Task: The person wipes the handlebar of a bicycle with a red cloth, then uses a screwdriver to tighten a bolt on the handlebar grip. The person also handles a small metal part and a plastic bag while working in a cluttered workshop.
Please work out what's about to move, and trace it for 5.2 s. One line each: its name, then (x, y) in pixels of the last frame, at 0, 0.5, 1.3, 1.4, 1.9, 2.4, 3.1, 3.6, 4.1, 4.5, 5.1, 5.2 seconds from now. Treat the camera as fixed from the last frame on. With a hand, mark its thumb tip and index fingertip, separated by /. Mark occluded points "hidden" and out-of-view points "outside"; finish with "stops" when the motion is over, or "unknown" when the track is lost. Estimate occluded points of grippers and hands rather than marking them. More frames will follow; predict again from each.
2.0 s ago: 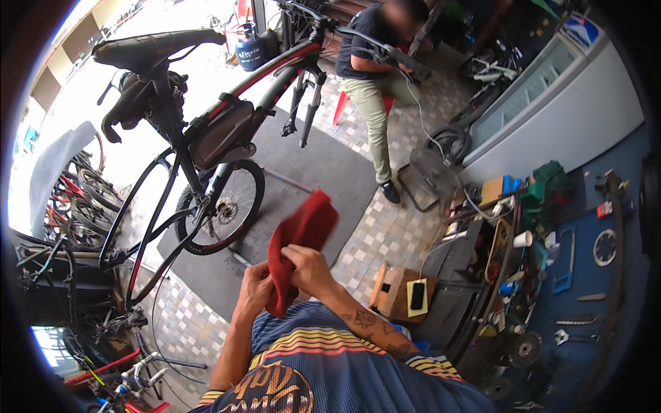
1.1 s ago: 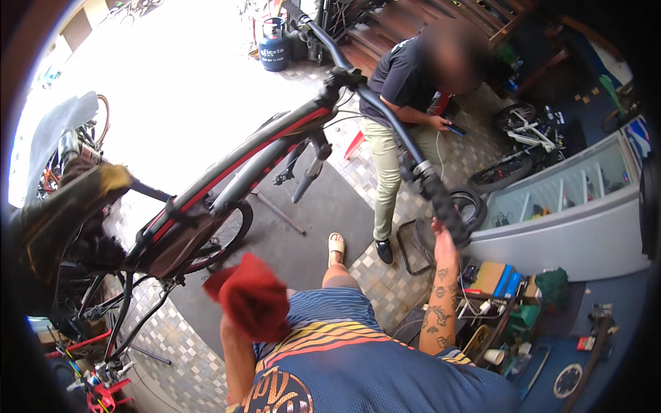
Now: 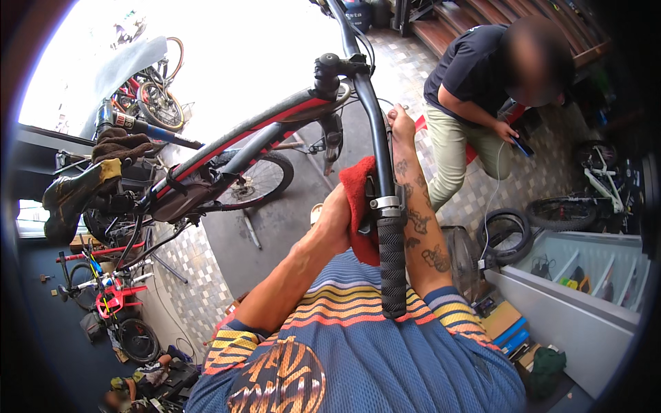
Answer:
red cloth: (358, 204) (313, 233) (347, 183) (350, 171) (344, 165) (349, 165) (354, 161) (350, 157) (330, 158) (325, 160) (358, 155) (364, 151)
bicycle handlebar with black grips: (358, 70) (351, 86) (355, 77) (358, 69) (352, 65) (340, 70) (340, 59) (346, 59) (344, 62) (348, 66) (318, 64) (317, 64)
thin black shifter cable: (386, 103) (385, 118) (386, 125) (384, 119) (373, 104) (361, 90) (362, 87) hidden hidden hidden (350, 92) (350, 92)
left hand: (360, 168)/(381, 172) (288, 177)/(310, 165) (341, 187)/(341, 159) (349, 183)/(346, 156) (367, 176)/(364, 151) (369, 167)/(369, 159) (362, 151)/(360, 149) (371, 157)/(366, 150) (353, 162)/(342, 148) (357, 166)/(362, 153) (391, 172)/(390, 163) (392, 168)/(391, 157)
right hand: (397, 103)/(391, 114) (396, 124)/(387, 134) (388, 138)/(385, 148) (389, 130)/(384, 141) (384, 98)/(384, 114) (384, 124)/(385, 134) (387, 139)/(388, 138) (376, 162)/(378, 151) (368, 167)/(367, 164) (387, 165)/(384, 152) (389, 236)/(386, 218) (393, 229)/(388, 210)

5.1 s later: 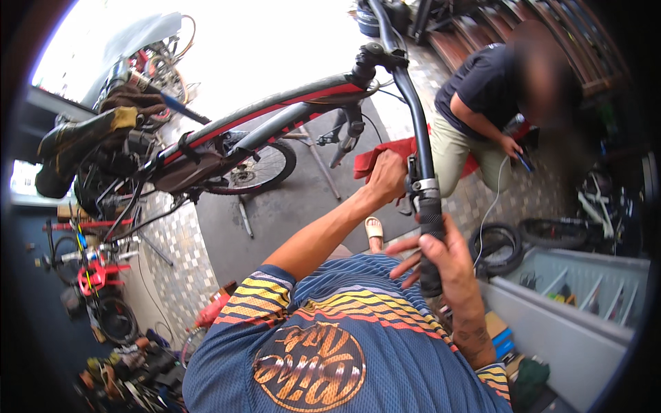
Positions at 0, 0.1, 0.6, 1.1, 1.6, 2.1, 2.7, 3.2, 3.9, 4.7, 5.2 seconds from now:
red cloth: (380, 156) (387, 153) (380, 133) (376, 113) (348, 189) (167, 276) (166, 280) (190, 364) outside stops
bicycle handlebar with black grips: (397, 62) (396, 61) (397, 72) (419, 96) (395, 71) (371, 68) hidden hidden hidden hidden hidden
left hand: (410, 176)/(410, 168) (412, 173)/(412, 162) (414, 149)/(410, 144) (393, 131)/(395, 125) (310, 184)/(317, 170) (148, 284)/(150, 270) (165, 283)/(166, 280) (190, 374)/(190, 373) (215, 396)/(220, 395) (150, 336)/(151, 336) (177, 379)/(179, 378)
right hand: (427, 237)/(418, 221) (432, 232)/(421, 213) (420, 223)/(423, 238) (407, 218)/(407, 229) (449, 197)/(441, 205) (468, 181)/(494, 184) (156, 282)/(156, 282) (167, 334)/(170, 333) (152, 300)/(155, 297) (145, 252)/(149, 247) (137, 284)/(140, 279)

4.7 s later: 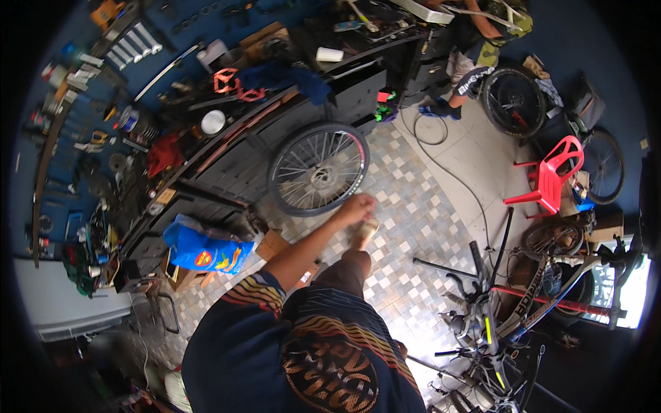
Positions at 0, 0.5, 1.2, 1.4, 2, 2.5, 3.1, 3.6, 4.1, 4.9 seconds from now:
black tool drawer: (356, 98) (359, 94) (365, 94) (366, 94) (366, 94) (368, 94) (378, 90) (380, 91) (375, 82) (353, 47)
left hand: (373, 204)/(375, 202) (344, 103)/(343, 106) (368, 110)/(360, 108) (385, 99)/(382, 95) (357, 106)/(356, 107) (347, 113)/(341, 113) (384, 134)/(381, 134) (381, 140)/(380, 132) (382, 137)/(382, 132) (310, 71)/(309, 70)
right hand: (393, 338)/(393, 339) (410, 292)/(406, 298) (422, 269)/(418, 277) (424, 267)/(419, 275) (424, 265)/(419, 273) (414, 273)/(408, 280) (405, 293)/(398, 298) (419, 249)/(413, 255) (397, 142)/(399, 140) (342, 99)/(340, 110)

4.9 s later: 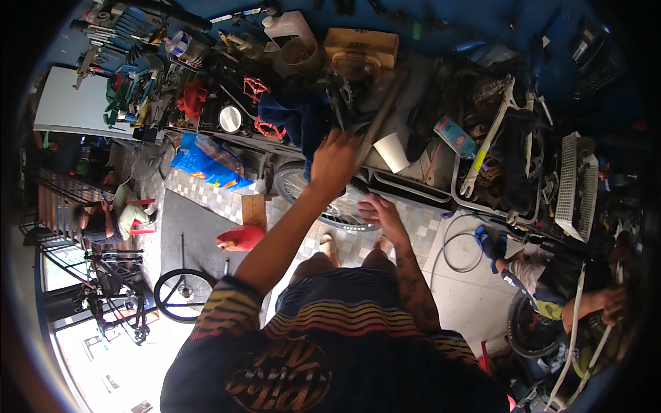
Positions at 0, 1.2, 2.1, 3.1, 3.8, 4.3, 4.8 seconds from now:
black tool drawer: (405, 194) (291, 236) hidden hidden hidden hidden hidden
black needle-nose pliers: (340, 114) (207, 226) (162, 313) (171, 330) (168, 331) (166, 331) (162, 329)
left hand: (352, 153)/(355, 148) (208, 239)/(223, 220) (161, 313)/(168, 311) (169, 330)/(172, 325) (168, 331)/(173, 332) (166, 332)/(171, 333) (161, 330)/(170, 337)
right hand: (372, 195)/(367, 196) (386, 243)/(388, 249) (230, 239)/(240, 239) (148, 324)/(147, 323) (144, 322)/(143, 321) stops

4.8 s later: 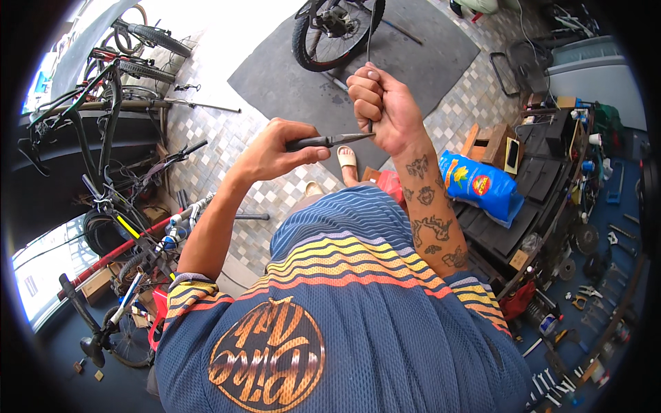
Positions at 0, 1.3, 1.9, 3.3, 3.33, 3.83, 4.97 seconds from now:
long black cable housing: (369, 50) (365, 47) hidden hidden hidden (335, 53) (320, 116)
black needle-nose pliers: (328, 140) (329, 185) (318, 201) hidden hidden hidden hidden
left hand: (329, 154)/(304, 156) (325, 198)/(312, 192) (326, 210)/(328, 197) (536, 108)/(536, 102) (537, 109)/(536, 102) (519, 118)/(512, 111) (267, 204)/(281, 173)
right hand: (369, 62)/(378, 79) (357, 50)/(365, 72) (381, 125)/(367, 129) (532, 256)/(530, 266) (532, 256)/(531, 266) (574, 241)/(573, 251) (317, 175)/(314, 187)

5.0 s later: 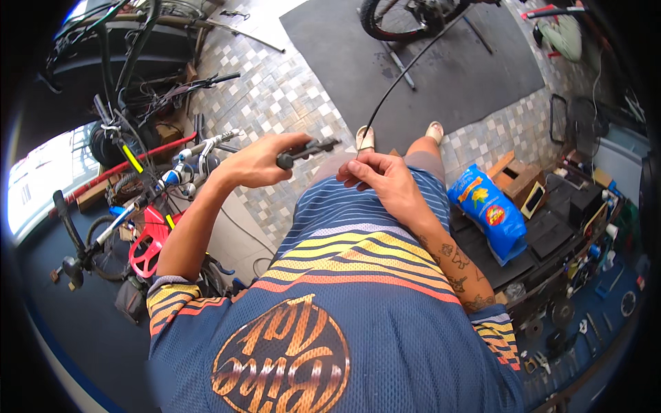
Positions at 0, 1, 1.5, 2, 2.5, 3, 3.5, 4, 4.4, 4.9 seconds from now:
black cable cutters: (308, 151) (349, 148) (375, 117) (549, 229) (502, 314) hidden hidden hidden hidden hidden
left hand: (287, 175)/(312, 144) (336, 151)/(334, 138) (378, 133)/(364, 135) (551, 224)/(554, 216) (592, 144)/(589, 138) unknown
right hand: (351, 164)/(343, 173) (393, 193)/(383, 200) (505, 239)/(503, 238) (548, 234)/(547, 226) (503, 304)/(504, 311) (600, 178)/(600, 177) unknown

